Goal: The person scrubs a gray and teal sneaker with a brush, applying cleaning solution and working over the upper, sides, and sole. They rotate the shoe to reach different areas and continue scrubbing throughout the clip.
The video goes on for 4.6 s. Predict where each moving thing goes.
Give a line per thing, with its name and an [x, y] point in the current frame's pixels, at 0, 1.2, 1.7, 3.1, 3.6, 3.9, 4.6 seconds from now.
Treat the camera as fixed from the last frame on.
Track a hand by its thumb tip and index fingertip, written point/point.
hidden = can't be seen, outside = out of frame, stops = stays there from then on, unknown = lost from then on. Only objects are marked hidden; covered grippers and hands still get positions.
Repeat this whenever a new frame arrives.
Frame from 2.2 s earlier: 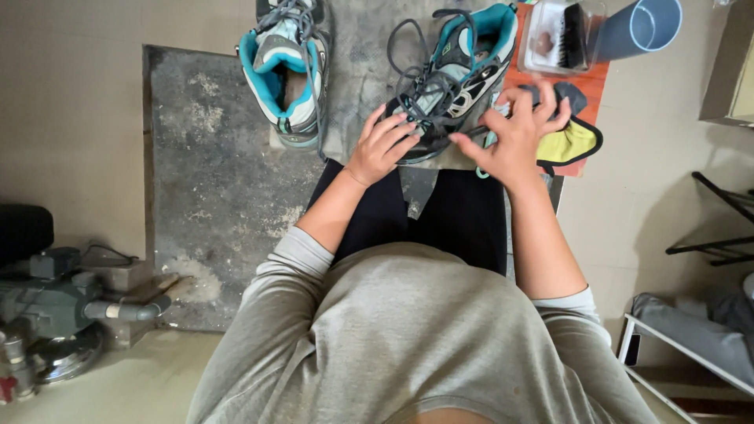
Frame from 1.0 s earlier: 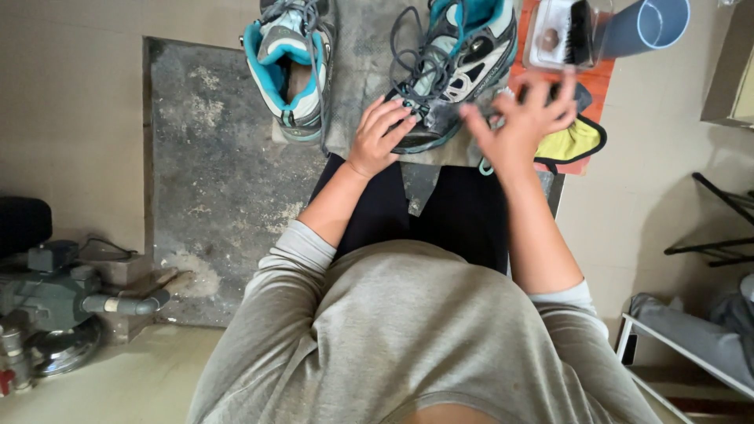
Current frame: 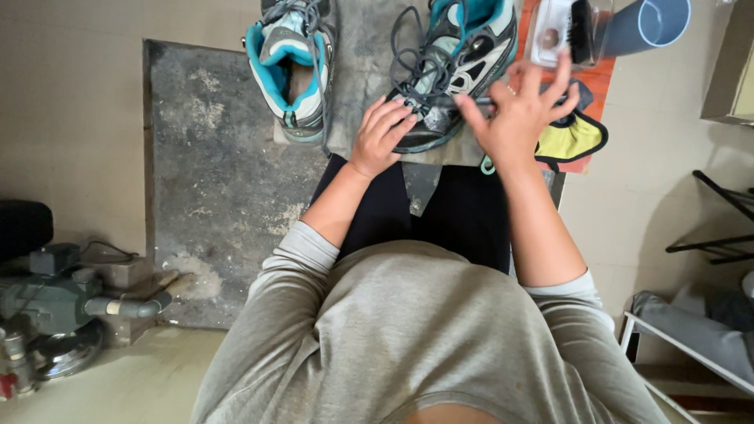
gray and teal sneaker: [454, 71] [453, 75] [449, 76] [486, 67] [473, 73] [467, 76] [483, 68]
thin black scrubbing brush: [481, 101] [463, 129] [439, 120] [471, 107] [483, 99] [479, 104] [507, 140]
left hand: [407, 156]/[415, 118] [377, 131]/[389, 80] [414, 140]/[381, 72] [458, 135]/[429, 75] [443, 137]/[412, 82] [431, 142]/[407, 88] [494, 96]/[474, 10]
right hand: [457, 92]/[489, 105] [449, 128]/[472, 129] [432, 133]/[428, 119] [465, 117]/[472, 118] [483, 105]/[490, 111] [480, 111]/[485, 109] [499, 136]/[506, 136]

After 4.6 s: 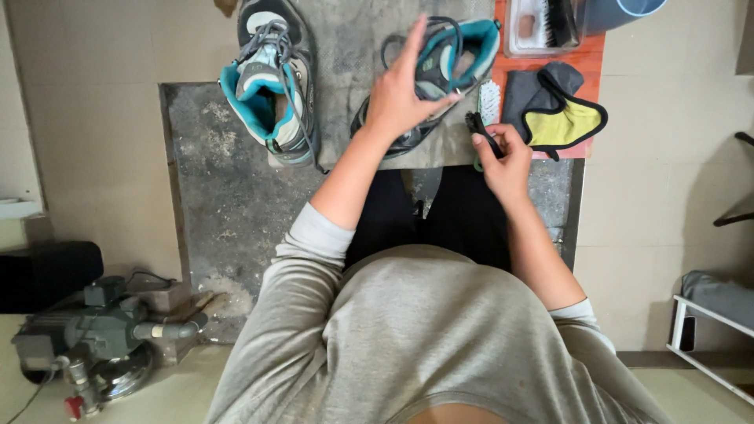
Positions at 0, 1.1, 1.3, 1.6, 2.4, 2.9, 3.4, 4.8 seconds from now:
gray and teal sneaker: [445, 73] [423, 60] [422, 56] [423, 57] [419, 49] [410, 54] stops
thin black scrubbing brush: [487, 138] [555, 31] [550, 29] [550, 36] [548, 44] [453, 105] stops
left hand: [462, 98]/[424, 19] [410, 25]/outside [405, 21]/outside [405, 21]/[380, 0] [401, 18]/outside [383, 14]/outside [382, 12]/[353, 4] [376, 16]/[343, 6]
right hand: [478, 136]/[486, 134] [557, 54]/[560, 56] [556, 52]/[554, 44] [560, 49]/[558, 35] [554, 55]/[555, 48] [396, 126]/[425, 116] [413, 100]/[438, 100] [423, 103]/[450, 106]

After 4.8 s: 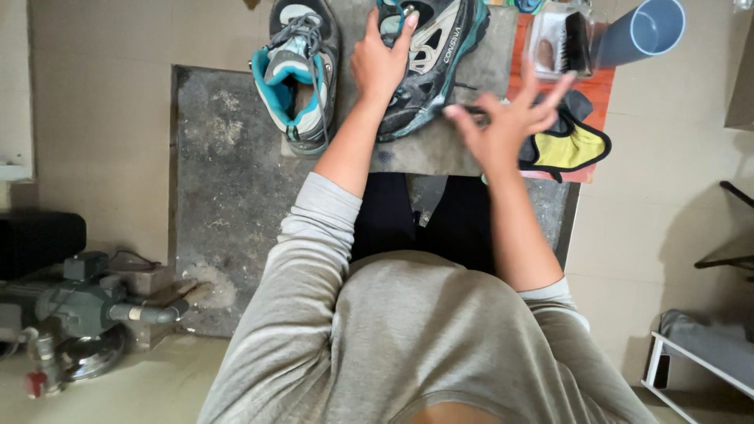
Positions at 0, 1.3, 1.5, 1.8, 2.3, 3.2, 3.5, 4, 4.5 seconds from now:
gray and teal sneaker: [434, 61] [442, 53] [440, 56] [432, 48] stops
thin black scrubbing brush: [474, 111] [458, 114] [466, 106] [470, 97] [452, 104] [452, 119] [462, 113] [457, 115] [460, 108]
left hand: [412, 20]/[378, 7] [437, 26]/[394, 15] [445, 34]/[397, 18] [431, 28]/[389, 18] stops
right hand: [449, 106]/[472, 114] [429, 124]/[464, 111] [439, 111]/[474, 100] [439, 101]/[478, 92] [408, 113]/[458, 98] [415, 125]/[463, 111] [425, 117]/[473, 107] [422, 132]/[465, 111] [426, 123]/[469, 104]

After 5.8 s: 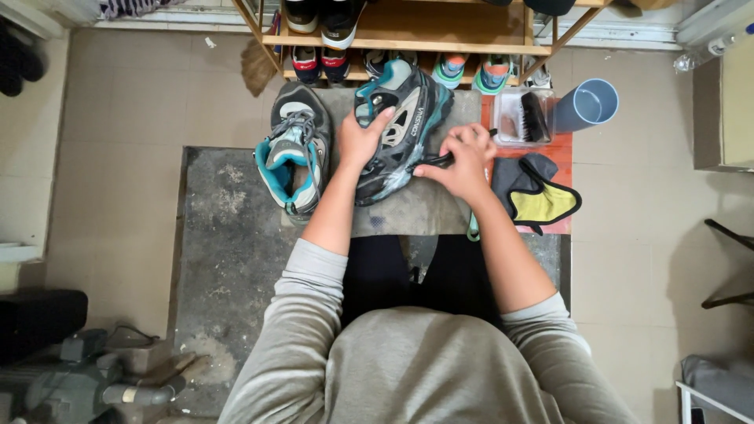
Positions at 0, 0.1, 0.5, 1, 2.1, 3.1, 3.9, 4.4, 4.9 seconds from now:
gray and teal sneaker: [403, 130] [403, 134] [412, 149] stops
thin black scrubbing brush: [441, 160] [445, 161] [449, 172] [448, 176] [456, 173] [462, 168] [426, 199] [451, 183] [445, 189]
left hand: [394, 110]/[373, 112] [395, 113]/[381, 118] [411, 134]/[392, 136] [414, 134]/[376, 122] [414, 136]/[375, 120] [413, 136]/[374, 118] stops
right hand: [413, 170]/[445, 156] [422, 164]/[454, 157] [422, 171]/[458, 167] [416, 190]/[450, 172] [424, 183]/[459, 170] [434, 169]/[467, 172] [393, 211]/[428, 203] [419, 185]/[450, 190] [414, 191]/[444, 194]

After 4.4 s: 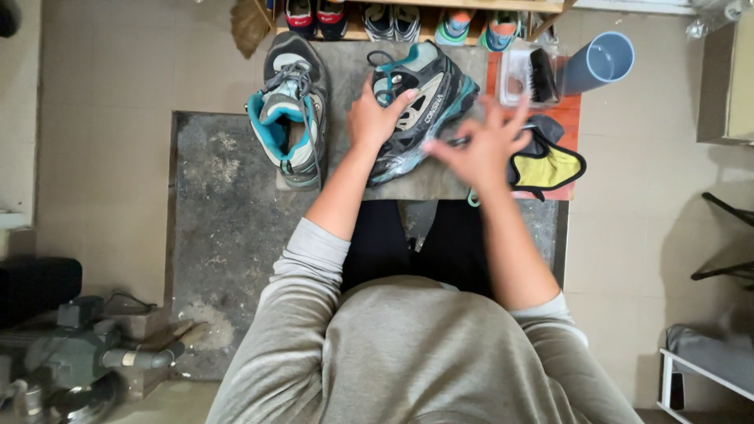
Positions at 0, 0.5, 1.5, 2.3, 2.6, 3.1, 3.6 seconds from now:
thin black scrubbing brush: [457, 141] [451, 148] [468, 128] [467, 124] [467, 123] [483, 101] [482, 107]
right hand: [424, 143]/[456, 150] [418, 150]/[449, 154] [436, 130]/[471, 128] [436, 130]/[471, 122] [443, 125]/[475, 122] [485, 106]/[495, 115] [481, 109]/[489, 111]

